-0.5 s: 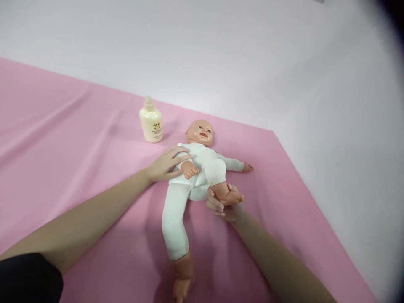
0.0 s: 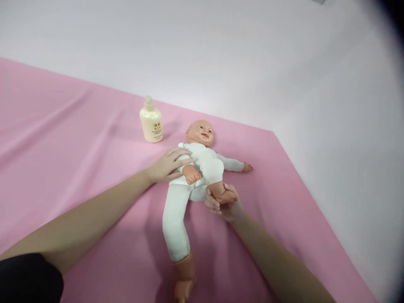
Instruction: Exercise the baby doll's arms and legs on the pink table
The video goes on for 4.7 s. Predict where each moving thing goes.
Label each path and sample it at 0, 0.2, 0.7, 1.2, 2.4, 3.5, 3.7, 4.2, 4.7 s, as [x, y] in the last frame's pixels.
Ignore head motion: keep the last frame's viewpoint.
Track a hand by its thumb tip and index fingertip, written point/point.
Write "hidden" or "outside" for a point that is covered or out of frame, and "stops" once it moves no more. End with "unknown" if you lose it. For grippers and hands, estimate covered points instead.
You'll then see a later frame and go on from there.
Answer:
right hand: [223, 184]/[210, 194] [219, 185]/[206, 195] [217, 187]/[203, 196] [216, 187]/[202, 196] [215, 191]/[201, 201] stops

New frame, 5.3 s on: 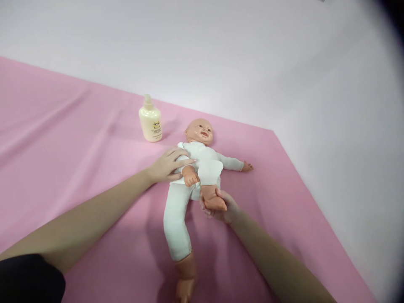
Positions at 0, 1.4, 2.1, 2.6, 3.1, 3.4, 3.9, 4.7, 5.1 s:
left hand: [183, 171]/[195, 162] [184, 170]/[194, 161] [168, 142]/[170, 138] [158, 139]/[163, 138] [174, 149]/[176, 140] [183, 163]/[188, 149] [183, 165]/[191, 154] [182, 167]/[192, 157] [183, 168]/[191, 158]
right hand: [216, 189]/[202, 200] [215, 193]/[201, 203] [232, 257]/[203, 253] [233, 266]/[207, 270] unknown

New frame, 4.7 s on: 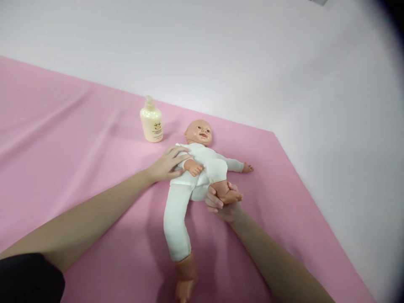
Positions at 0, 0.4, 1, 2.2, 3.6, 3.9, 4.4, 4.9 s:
right hand: [228, 182]/[216, 194] [227, 182]/[215, 194] [241, 260]/[215, 256] [247, 223]/[223, 229] [227, 186]/[213, 195] [223, 185]/[211, 194] [220, 186]/[208, 194] [234, 213]/[212, 219]

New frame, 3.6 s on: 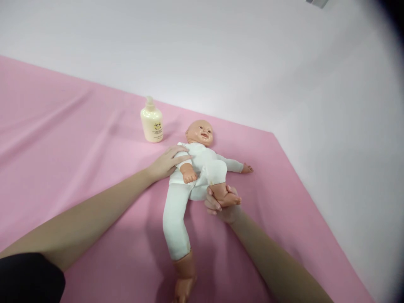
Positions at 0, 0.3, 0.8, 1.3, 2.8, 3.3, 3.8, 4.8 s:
left hand: [181, 161]/[192, 159] [181, 162]/[192, 159] [181, 162]/[192, 159] [176, 150]/[176, 144] [182, 164]/[192, 161] [175, 151]/[177, 142] [171, 144]/[169, 139] [181, 163]/[192, 161]
right hand: [226, 186]/[212, 194] [223, 185]/[210, 193] [220, 185]/[208, 194] [233, 213]/[211, 218] [224, 184]/[208, 189] [230, 212]/[207, 220] unknown

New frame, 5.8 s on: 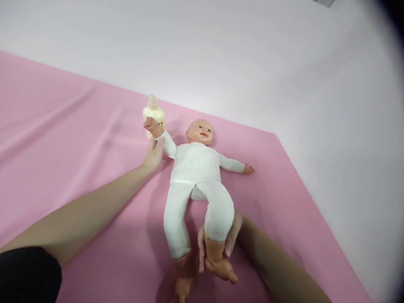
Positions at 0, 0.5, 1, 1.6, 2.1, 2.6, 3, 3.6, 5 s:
left hand: [162, 137]/[166, 136] [184, 168]/[193, 157] [184, 167]/[194, 159] [184, 167]/[194, 157] [184, 166]/[194, 153] [182, 158]/[183, 137] [176, 147]/[175, 133] [181, 153]/[178, 141] [182, 155]/[176, 145]
right hand: [234, 259]/[208, 258] [227, 188]/[212, 196] [224, 186]/[210, 193] [223, 184]/[209, 192] [224, 187]/[209, 193] [230, 212]/[209, 219] [231, 257]/[210, 268] [236, 227]/[214, 230] [231, 217]/[208, 220]

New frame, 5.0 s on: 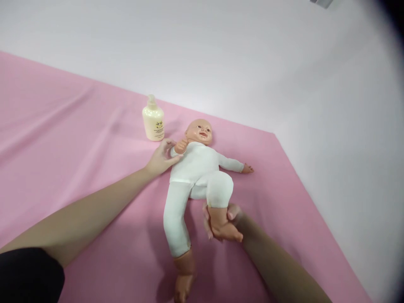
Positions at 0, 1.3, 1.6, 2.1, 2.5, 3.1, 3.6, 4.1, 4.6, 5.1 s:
left hand: [182, 156]/[176, 145] [184, 162]/[191, 157] [184, 162]/[190, 156] [184, 163]/[190, 156] [186, 166]/[191, 156] [186, 166]/[192, 157] [185, 166]/[191, 157] [185, 168]/[192, 161] stops
right hand: [230, 217]/[208, 220] [225, 184]/[211, 191] [225, 184]/[210, 191] [224, 185]/[210, 191] [224, 185]/[209, 191] [224, 185]/[210, 191] [224, 185]/[209, 191] [219, 185]/[204, 191] stops

